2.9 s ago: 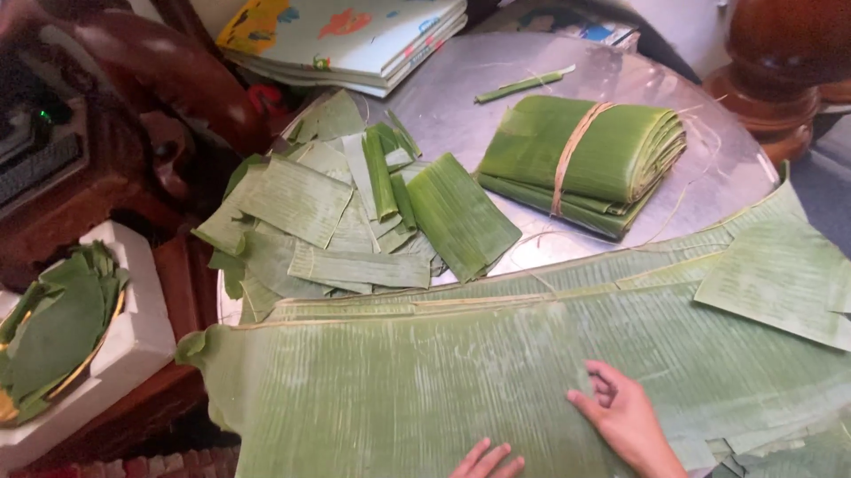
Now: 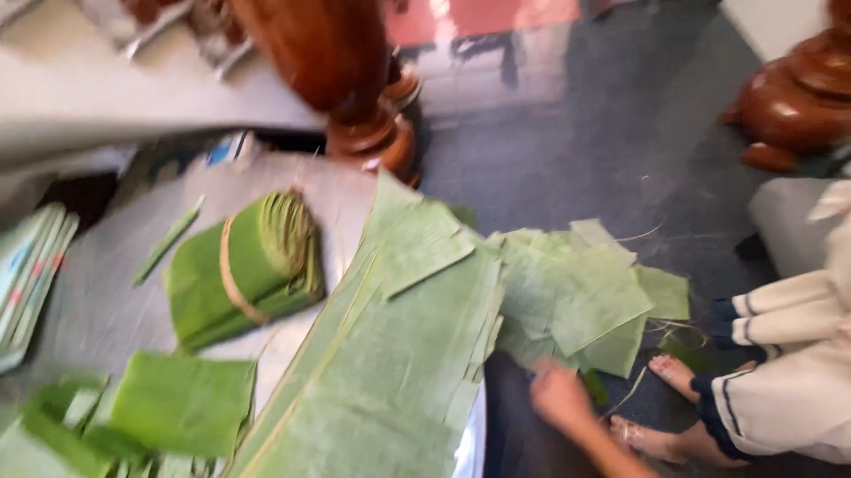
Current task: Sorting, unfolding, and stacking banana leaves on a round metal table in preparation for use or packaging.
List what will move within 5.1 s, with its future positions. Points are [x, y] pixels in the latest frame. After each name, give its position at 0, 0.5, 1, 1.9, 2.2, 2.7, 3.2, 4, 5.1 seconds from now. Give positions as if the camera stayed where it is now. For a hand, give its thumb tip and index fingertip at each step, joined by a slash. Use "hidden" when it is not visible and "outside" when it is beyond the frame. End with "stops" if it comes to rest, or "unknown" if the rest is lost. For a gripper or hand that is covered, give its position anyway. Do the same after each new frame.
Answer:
large tapered banana leaf: [339, 445] [339, 445] [339, 445] [339, 445] [339, 445] outside outside outside outside
narrow banana leaf strip: hidden hidden hidden hidden hidden [288, 419] [290, 395] outside outside

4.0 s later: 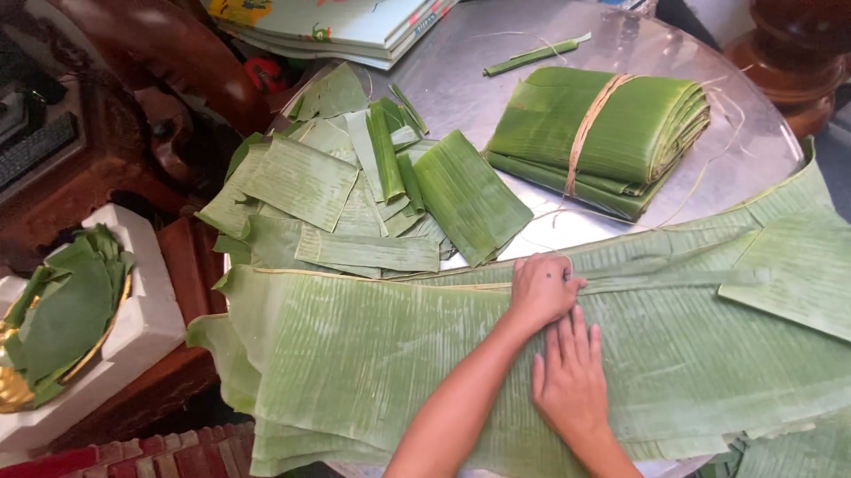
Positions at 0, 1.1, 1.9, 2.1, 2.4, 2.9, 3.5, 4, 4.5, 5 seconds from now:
large tapered banana leaf: [412, 365] [441, 355] [450, 346] [453, 347] [448, 347] [373, 341] [423, 324] [417, 327] [431, 326] [431, 326]
square banana leaf piece: hidden hidden hidden hidden hidden [643, 309] [648, 338] [741, 333] stops
left hand: [582, 280]/[568, 283] [432, 377]/[432, 353] [479, 421]/[459, 393] [481, 420]/[459, 394] [484, 424]/[461, 393] [439, 451]/[453, 441] [464, 411]/[457, 378] [513, 391]/[491, 346] [513, 415]/[496, 369] [489, 349]/[470, 306]
right hand: [539, 357]/[552, 322] [580, 314]/[589, 300] [492, 429]/[493, 457] [493, 431]/[503, 459] [499, 432]/[505, 446] [687, 363]/[684, 376] [554, 415]/[549, 393] [577, 380]/[570, 383] [611, 284]/[606, 276] [524, 289]/[524, 293]

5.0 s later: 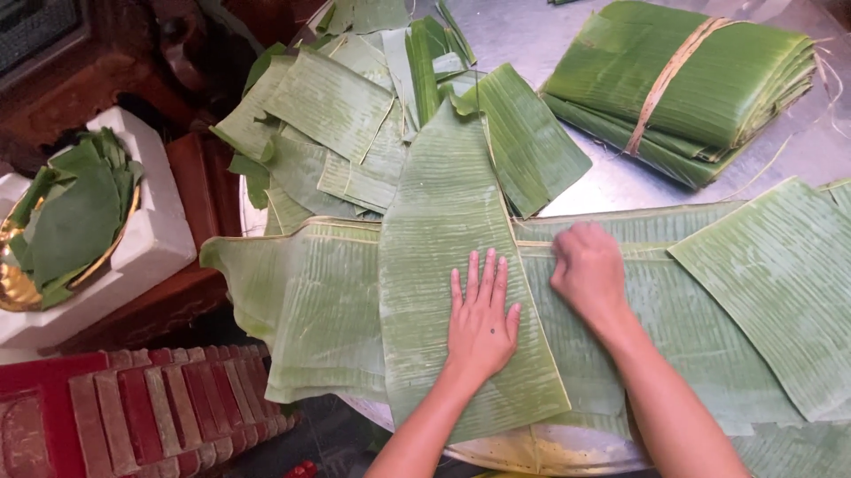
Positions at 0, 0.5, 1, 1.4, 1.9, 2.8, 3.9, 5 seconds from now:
large tapered banana leaf: [459, 272] [459, 272] [459, 272] [459, 272] [459, 272] [459, 272] [558, 297] [581, 299]
left hand: [519, 307]/[505, 260] [555, 279]/[570, 241] [645, 308]/[622, 309] [617, 299]/[596, 302] [593, 251]/[581, 255] [584, 120]/[566, 133] [509, 350]/[511, 317] [568, 362]/[564, 350]
right hand: [561, 250]/[560, 254] [651, 267]/[672, 235] [673, 323]/[657, 282] [658, 327]/[655, 292] [679, 270]/[715, 237] [688, 261]/[712, 222] [701, 302]/[689, 299] [565, 378]/[574, 398]

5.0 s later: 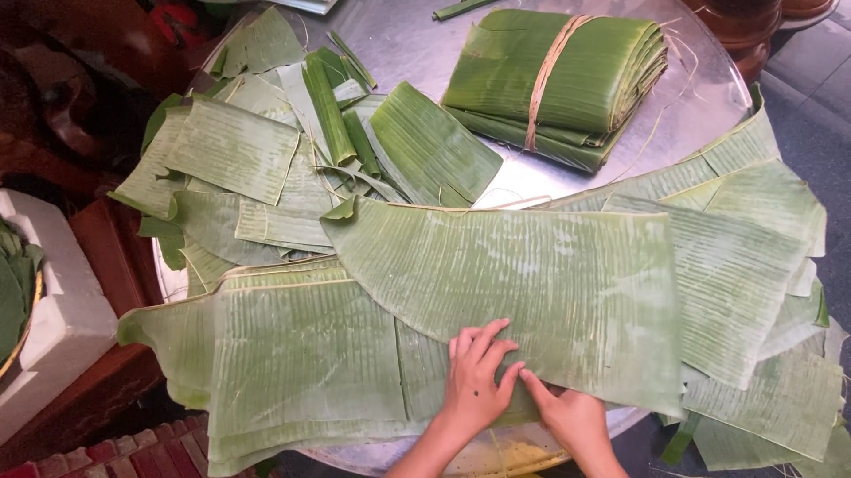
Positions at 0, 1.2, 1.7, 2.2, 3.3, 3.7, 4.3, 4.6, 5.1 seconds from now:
large tapered banana leaf: [525, 292] [515, 293] [449, 270] [455, 275] [465, 281] [393, 251] [447, 295] [434, 293] [430, 294]
rectangular banana leaf piece: hidden hidden [656, 288] [680, 281] [667, 286] stops
left hand: [519, 359]/[513, 348] [508, 358]/[503, 350] [512, 345]/[503, 347] [539, 295]/[545, 289] [548, 347]/[548, 348] [457, 280]/[473, 275] [501, 363]/[506, 337] [488, 334]/[484, 291] [486, 335]/[486, 292]
right hand: [525, 373]/[537, 391] [523, 369]/[529, 358] [648, 354]/[643, 372] [730, 346]/[746, 386] [567, 284]/[578, 238] [573, 285]/[573, 244] [531, 366]/[528, 334] [516, 385]/[527, 386] [573, 342]/[579, 355]

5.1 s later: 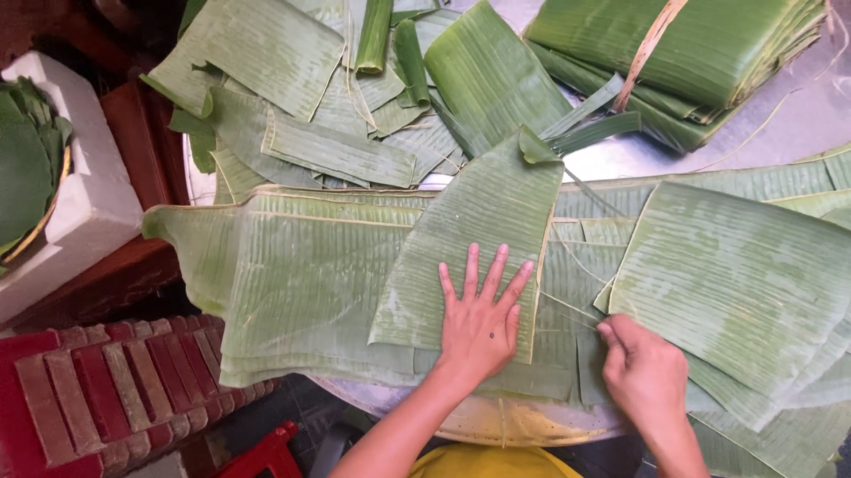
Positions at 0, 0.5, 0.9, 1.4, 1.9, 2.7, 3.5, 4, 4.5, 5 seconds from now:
large tapered banana leaf: [472, 252] [477, 271] [471, 283] [473, 285] [493, 319] [411, 298] outside hidden hidden hidden
square banana leaf piece: [745, 401] [745, 401] [745, 401] [745, 401] [745, 401] [531, 342] outside hidden hidden hidden
rectangular banana leaf piece: [731, 281] [731, 281] [731, 281] [731, 281] [731, 281] [563, 350] outside outside hidden hidden
small pale banana leaf piece: outside outside outside outside outside outside outside outside [710, 38] [390, 70]
left hand: [518, 306]/[530, 262] [527, 281]/[536, 236] [522, 285]/[532, 240] [534, 297]/[536, 250] [455, 269]/[446, 258] [449, 307]/[444, 272] [498, 323]/[499, 301] [478, 325]/[474, 301] [484, 335]/[484, 311] [403, 299]/[407, 273]
right hand: [608, 332]/[612, 347] [645, 355]/[630, 348] [820, 231]/[795, 234] [631, 220]/[670, 172] [590, 302]/[622, 224] outside/[521, 390] outside [762, 305]/[799, 252] [695, 67]/outside [499, 246]/[494, 217]

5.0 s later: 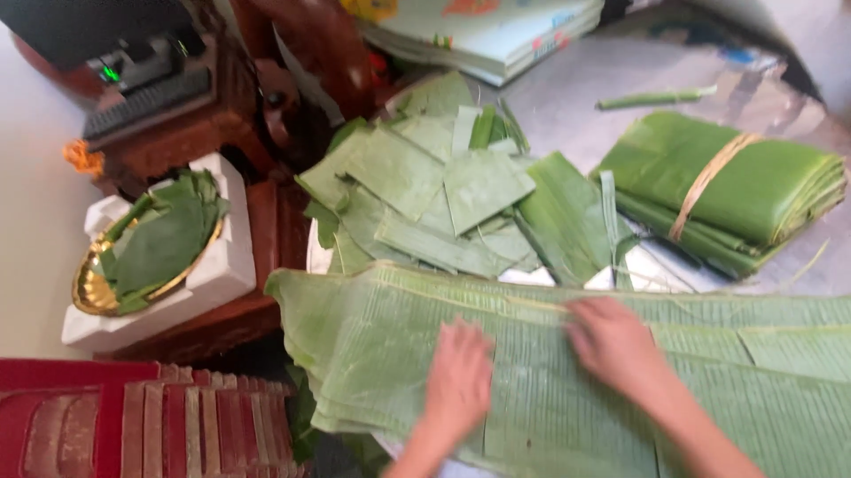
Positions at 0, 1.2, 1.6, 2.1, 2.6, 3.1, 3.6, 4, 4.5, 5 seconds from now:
curled dark banana leaf tip: hidden outside [823, 396] [799, 381] [790, 353] [800, 364] [804, 344] [630, 170] [555, 181] [555, 181]
long banana leaf section: [625, 392] [621, 411] [629, 422] [608, 424] [589, 408] [621, 388] [606, 396] [606, 396] [618, 403] [660, 410]
broad banana leaf end piece: [392, 358] [392, 358] [392, 358] [392, 358] [392, 358] [392, 358] [392, 358] [400, 350] [418, 361] [395, 345]
left hand: [484, 364]/[489, 342] [598, 377]/[630, 355] [714, 383]/[712, 379] [697, 427]/[687, 433] [660, 428]/[668, 424] [633, 358]/[624, 313] [511, 412]/[509, 389] [473, 384]/[469, 369] [426, 356]/[442, 341] [364, 333]/[371, 323]
right hand: [570, 330]/[566, 305] [747, 445]/[775, 421] outside [844, 371]/outside [732, 372]/[750, 331] [809, 372]/outside outside [688, 192]/[697, 168] [756, 408]/[766, 419] outside

